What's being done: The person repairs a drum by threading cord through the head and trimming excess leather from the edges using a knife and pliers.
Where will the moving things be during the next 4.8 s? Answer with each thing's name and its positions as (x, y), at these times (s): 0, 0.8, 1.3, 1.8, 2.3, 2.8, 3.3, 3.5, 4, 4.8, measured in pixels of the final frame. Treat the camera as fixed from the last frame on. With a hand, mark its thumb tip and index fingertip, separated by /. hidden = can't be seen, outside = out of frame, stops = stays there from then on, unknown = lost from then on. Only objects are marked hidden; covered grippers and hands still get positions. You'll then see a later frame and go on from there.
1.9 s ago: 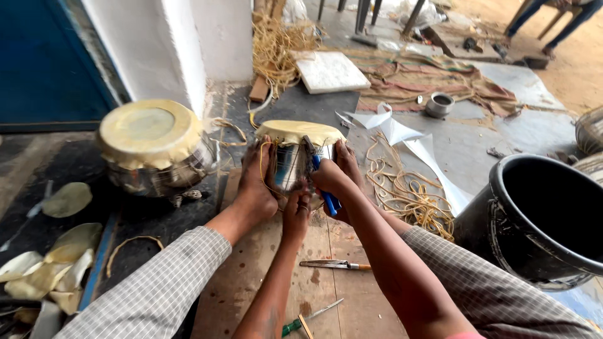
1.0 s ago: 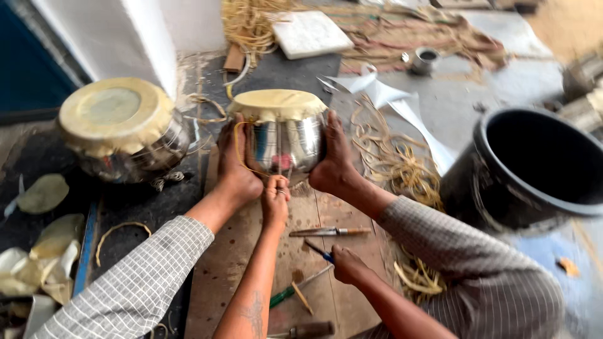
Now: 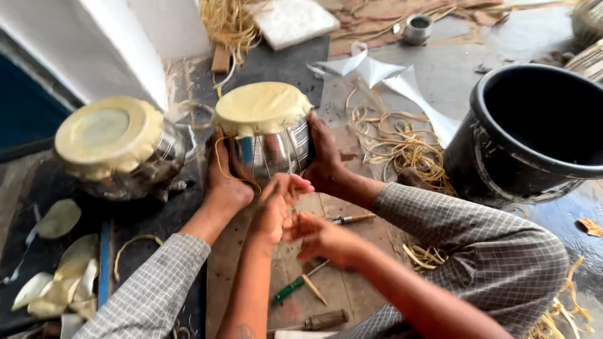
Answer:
steel drum with plain cream leather head: (264, 130) (255, 130) (259, 119) (252, 126) (250, 124) (259, 122) (254, 114) (250, 124) stops
blue-handled pliers: (337, 251) (337, 251) (337, 251) (337, 251) (337, 251) (337, 251) (337, 251) (337, 251) (324, 248) (276, 141)
thin pale lacing cord: (287, 193) (282, 208) (266, 176) (264, 178) (274, 164) (275, 155) (275, 146) (272, 166) (267, 160) (269, 150)
left hand: (282, 186)/(295, 192) (273, 164)/(268, 159) (270, 195)/(278, 198) (266, 195)/(270, 197) (261, 175)/(267, 177) (268, 162)/(270, 154) (272, 142)/(281, 147) (273, 145)/(276, 152) (269, 155)/(268, 154) (284, 162)/(275, 163)
right hand: (308, 250)/(296, 234) (303, 253)/(303, 251) (293, 151)/(298, 144) (290, 155)/(293, 149) (284, 173)/(286, 180) (257, 153)/(254, 143) (275, 183)/(268, 168) (295, 190)/(283, 173) (326, 257)/(328, 246) (296, 168)/(291, 139)

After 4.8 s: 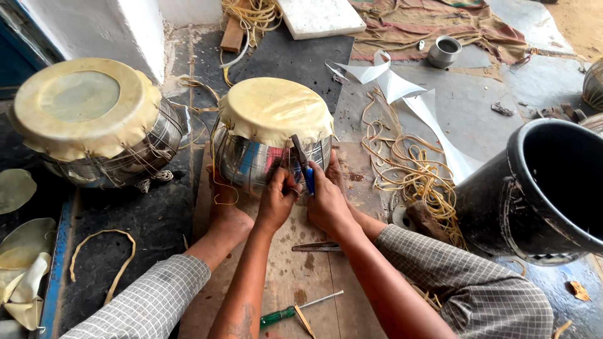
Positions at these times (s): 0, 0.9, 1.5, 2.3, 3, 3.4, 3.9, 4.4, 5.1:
steel drum with plain cream leather head: (273, 134) (269, 141) (269, 124) (274, 142) (284, 148) (293, 159) (288, 150) (286, 174) (307, 181)
blue-handled pliers: (304, 167) (310, 185) (304, 162) (367, 330) stops
thin pale lacing cord: (285, 168) (276, 158) (273, 162) (274, 183) (303, 217) (314, 248) (294, 185) (272, 253) (282, 202)
left hand: (300, 185)/(291, 185) (288, 169)/(286, 164) (283, 168)/(286, 170) (278, 195)/(281, 195) (281, 201)/(285, 199) (254, 182)/(241, 158) (312, 210)/(301, 201) (295, 198)/(282, 188) (250, 176)/(276, 158)
right hand: (315, 194)/(315, 160) (296, 174)/(304, 173) (289, 165)/(299, 162) (291, 192)/(293, 186) (318, 193)/(325, 187) (298, 305)/(313, 299) (305, 184)/(311, 174) (283, 268)/(280, 259) (318, 214)/(318, 209)

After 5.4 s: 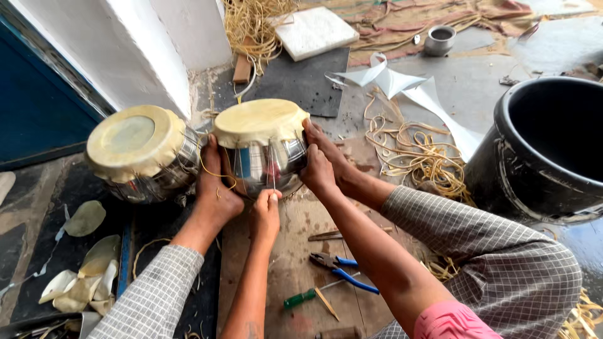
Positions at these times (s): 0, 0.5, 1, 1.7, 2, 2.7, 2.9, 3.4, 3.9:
steel drum with plain cream leather head: (263, 145) (261, 130) (268, 145) (257, 142) (263, 143) (272, 157) (265, 141) (254, 136) (252, 141)
blue-handled pliers: (341, 267) (341, 267) (341, 267) hidden hidden (334, 222) (308, 184) (279, 151) (288, 148)
thin pale lacing cord: (274, 181) (300, 189) (282, 169) (292, 199) (292, 187) (293, 206) (282, 191) (263, 169) (263, 176)
left hand: (213, 137)/(237, 136) (273, 163)/(277, 171) (224, 153)/(245, 143) (289, 172)/(280, 171) (283, 171)/(282, 175) (265, 181)/(234, 152) (232, 148)/(224, 137) (251, 170)/(213, 141) (247, 167)/(207, 133)
right hand: (301, 166)/(310, 155) (292, 217)/(293, 215) (297, 125)/(278, 130) (293, 238)/(286, 223) (319, 243)/(305, 217) (327, 233)/(328, 223) (307, 198)/(306, 183) (283, 168)/(292, 163) (280, 158)/(285, 162)

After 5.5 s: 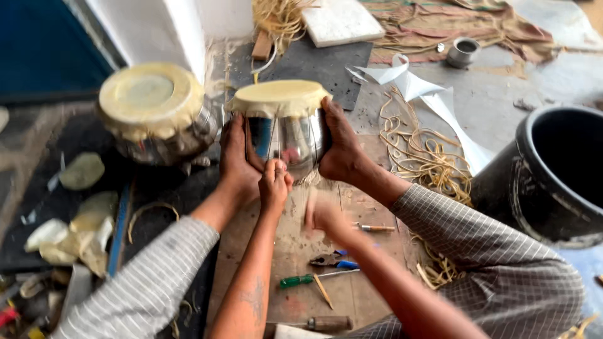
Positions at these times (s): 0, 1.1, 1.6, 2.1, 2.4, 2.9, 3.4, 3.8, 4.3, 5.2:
steel drum with plain cream leather head: (281, 128) (283, 128) (281, 129) (287, 122) (304, 128) (286, 121) (286, 126) (282, 123) (279, 123) (284, 124)
blue-handled pliers: (334, 261) (334, 261) (334, 261) (334, 261) (334, 261) (334, 261) (339, 227) (309, 161) (308, 150) (345, 246)
thin pale lacing cord: (281, 158) (288, 148) (293, 197) (297, 170) (310, 191) (302, 212) (309, 210) (309, 210) (307, 203) (307, 215)
left hand: (282, 160)/(242, 116) (299, 170)/(293, 166) (278, 141)/(278, 141) (250, 114)/(264, 108) (278, 126)/(269, 102) (277, 149)/(244, 114) (266, 153)/(240, 114) (265, 156)/(237, 111) (263, 152)/(236, 108) (265, 150)/(239, 112)
right hand: (310, 213)/(312, 204) (304, 158)/(306, 162) (311, 208)/(302, 196) (306, 169)/(302, 169) (343, 121)/(334, 113) (355, 255)/(352, 250) (340, 236)/(338, 232) (313, 185)/(314, 159) (302, 163)/(306, 155) (347, 245)/(341, 241)

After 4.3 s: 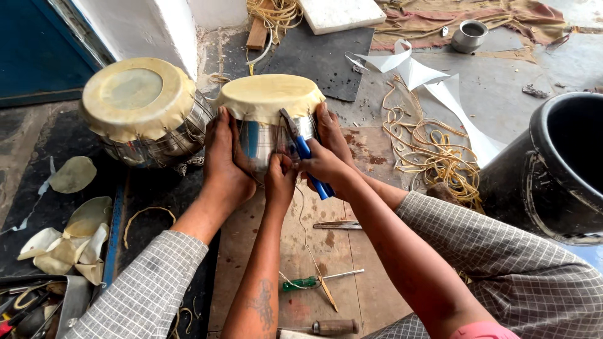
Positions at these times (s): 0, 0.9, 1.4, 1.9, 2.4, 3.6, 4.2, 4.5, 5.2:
steel drum with plain cream leather head: (271, 122) (277, 124) (278, 125) (267, 137) (268, 142) (281, 149) (289, 154) (283, 148) (276, 142)
blue-handled pliers: (303, 151) (342, 250) (347, 254) stops
long knife with wooden handle: (339, 225) (339, 225) (339, 225) (339, 225) (339, 225) (355, 199) (390, 174) (332, 62) (264, 53)
thin pale lacing cord: (302, 212) (302, 223) (293, 203) (288, 225) (274, 242) (281, 233) stops
left hand: (253, 156)/(221, 108) (256, 153)/(225, 111) (260, 158)/(226, 114) (255, 144)/(228, 127) (246, 151)/(217, 127) (280, 111)/(273, 102) (295, 129)/(280, 127) (291, 129)/(284, 120) (284, 120)/(280, 119)
right hand: (297, 164)/(301, 155) (345, 249)/(338, 244) (298, 214)/(297, 211) (298, 256)/(305, 269) (289, 321)/(287, 311) (358, 235)/(359, 226) (401, 234)/(399, 231) (357, 144)/(347, 121) (323, 131)/(301, 112)

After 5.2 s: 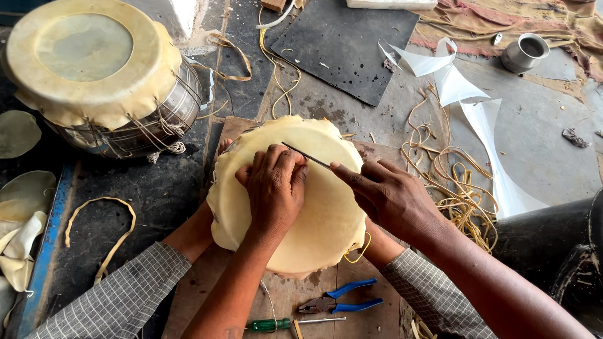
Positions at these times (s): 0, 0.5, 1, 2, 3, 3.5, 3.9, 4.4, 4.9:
long knife with wooden handle: (322, 163) (339, 179) (346, 183) (376, 184) (323, 164) (337, 167) (336, 168) (352, 184) (365, 246)
right hand: (355, 195)/(332, 164) (363, 211)/(347, 179) (359, 218)/(352, 189) (366, 177)/(368, 151) (358, 186)/(333, 159) (371, 193)/(351, 169) (364, 202)/(350, 175) (363, 217)/(353, 189) (353, 245)/(360, 217)

